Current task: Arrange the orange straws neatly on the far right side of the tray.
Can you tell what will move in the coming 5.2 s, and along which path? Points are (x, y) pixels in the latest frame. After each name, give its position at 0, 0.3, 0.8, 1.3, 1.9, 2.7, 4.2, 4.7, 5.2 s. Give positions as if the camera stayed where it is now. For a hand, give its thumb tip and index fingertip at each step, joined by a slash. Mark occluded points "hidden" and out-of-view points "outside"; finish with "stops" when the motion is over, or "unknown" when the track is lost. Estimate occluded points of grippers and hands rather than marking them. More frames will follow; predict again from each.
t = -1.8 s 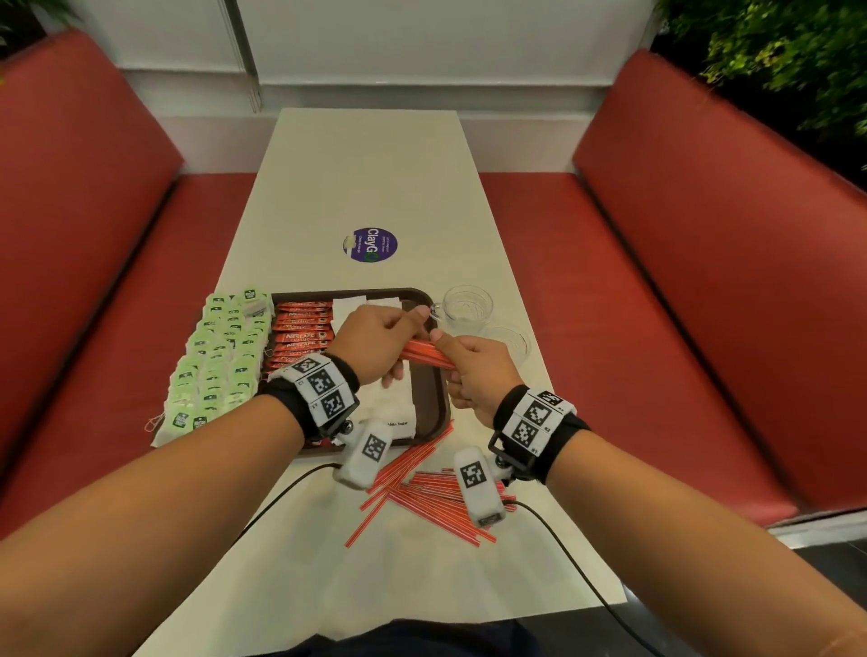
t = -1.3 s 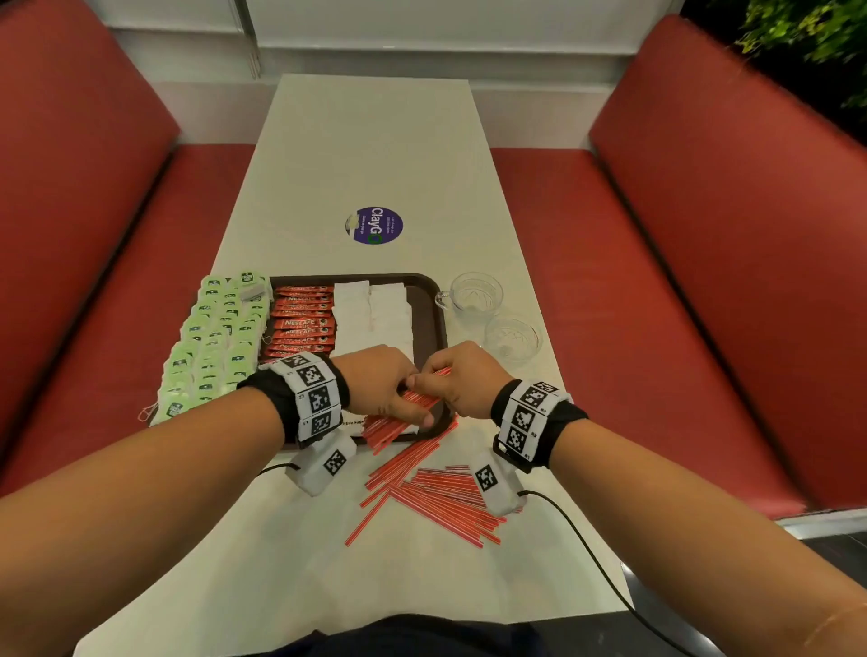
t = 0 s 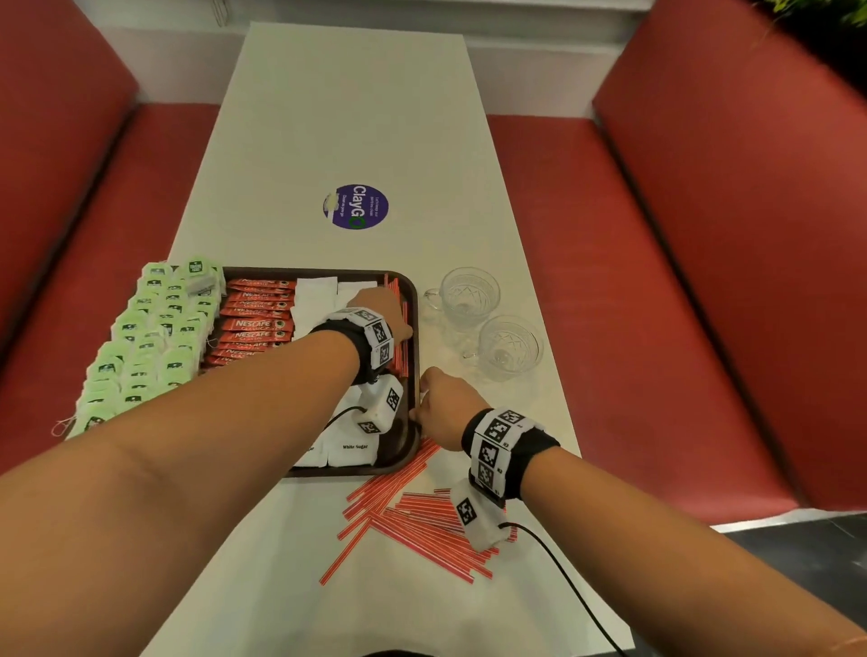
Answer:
bundle of orange straws: (413, 522) (413, 522) (413, 522) (407, 518) (406, 517) (425, 509) (402, 429) (384, 411) (380, 394)
left hand: (407, 327)/(389, 330) (401, 320)/(386, 321) (393, 315)/(389, 326) (361, 542)/(325, 516) (389, 510)/(401, 500) (405, 509)/(400, 496) (398, 442)/(368, 427) (392, 420)/(374, 391) (380, 369)/(376, 357)
right hand: (412, 407)/(425, 391) (412, 409)/(424, 393) (426, 422)/(439, 401) (434, 571)/(455, 461) (440, 519)/(438, 500) (442, 511)/(449, 519) (405, 392)/(428, 431) (395, 378)/(434, 423) (391, 354)/(419, 402)

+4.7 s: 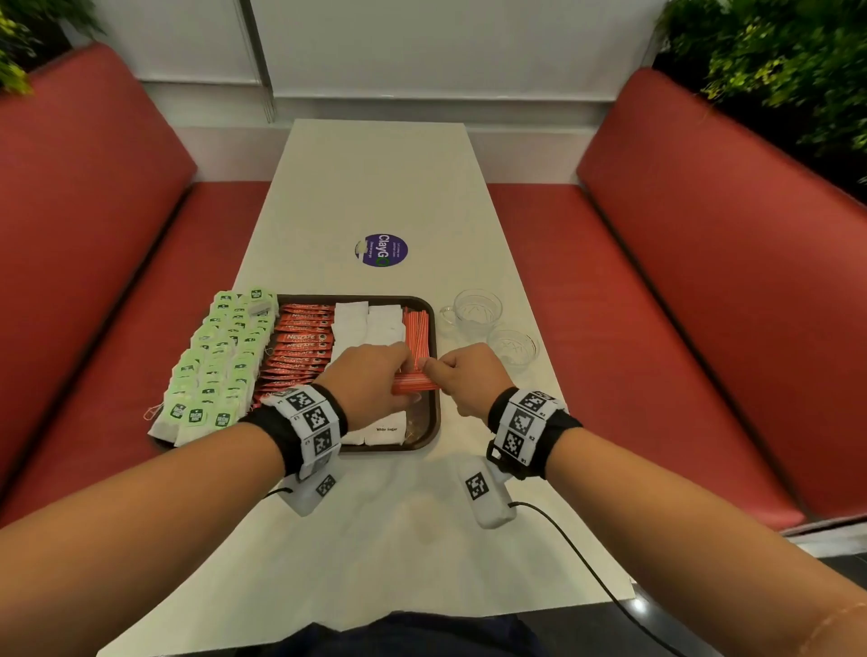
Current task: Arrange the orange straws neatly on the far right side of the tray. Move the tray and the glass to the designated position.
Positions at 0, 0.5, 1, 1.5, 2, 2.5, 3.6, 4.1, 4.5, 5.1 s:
bundle of orange straws: (415, 383) (413, 364) (423, 377) (411, 406) (425, 411) (428, 408) (413, 401) stops
brown tray of sachets and tea bags: (303, 370) (303, 370) (303, 370) (303, 370) (303, 370) (303, 370) (303, 370) (311, 373) (319, 360) (320, 320)
left hand: (421, 390)/(407, 368) (416, 333)/(410, 337) (430, 373)/(404, 390) (414, 421)/(395, 428) (429, 399)/(412, 401) (430, 405)/(410, 392) (230, 406)/(207, 376) (208, 454)/(169, 413) (226, 441)/(184, 406) (237, 383)/(193, 358)
right hand: (423, 357)/(454, 387) (420, 336)/(442, 371) (428, 357)/(443, 387) (435, 357)/(437, 392) (438, 412)/(442, 407) (434, 412)/(441, 407) (424, 414)/(441, 407) (393, 455)/(430, 375) (407, 430)/(435, 356) (400, 378)/(407, 331)

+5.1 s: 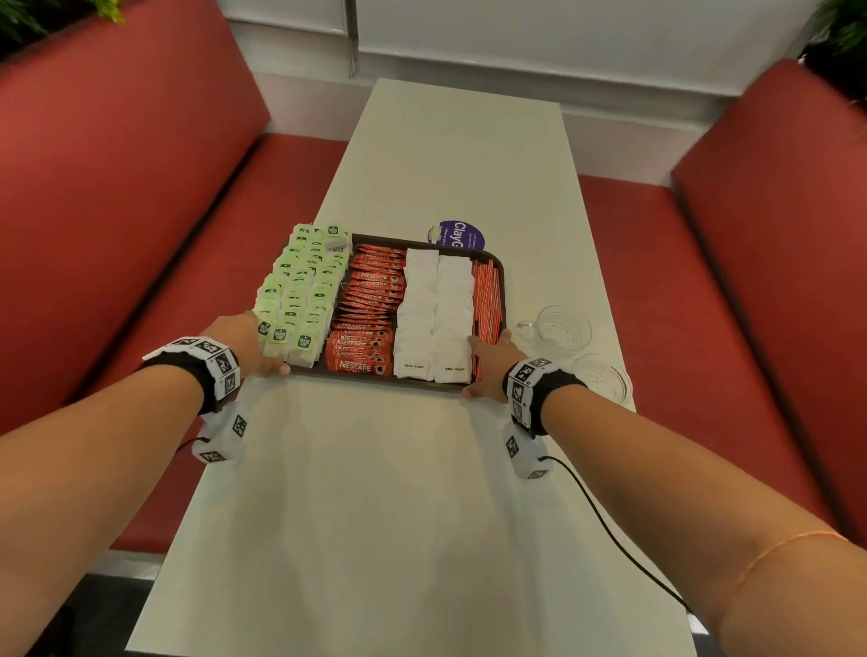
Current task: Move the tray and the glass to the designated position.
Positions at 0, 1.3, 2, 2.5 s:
clear glass cup: (562, 333) (566, 330) (537, 269) (538, 267)
clear glass cup: (599, 383) (593, 378) (548, 328) (530, 318)
left hand: (294, 368)/(252, 333) (564, 353)/(565, 293) (539, 291)/(535, 242) (533, 290)/(536, 241)
right hand: (463, 392)/(477, 339) (593, 416)/(620, 331) (548, 354)/(561, 297) (532, 343)/(550, 290)

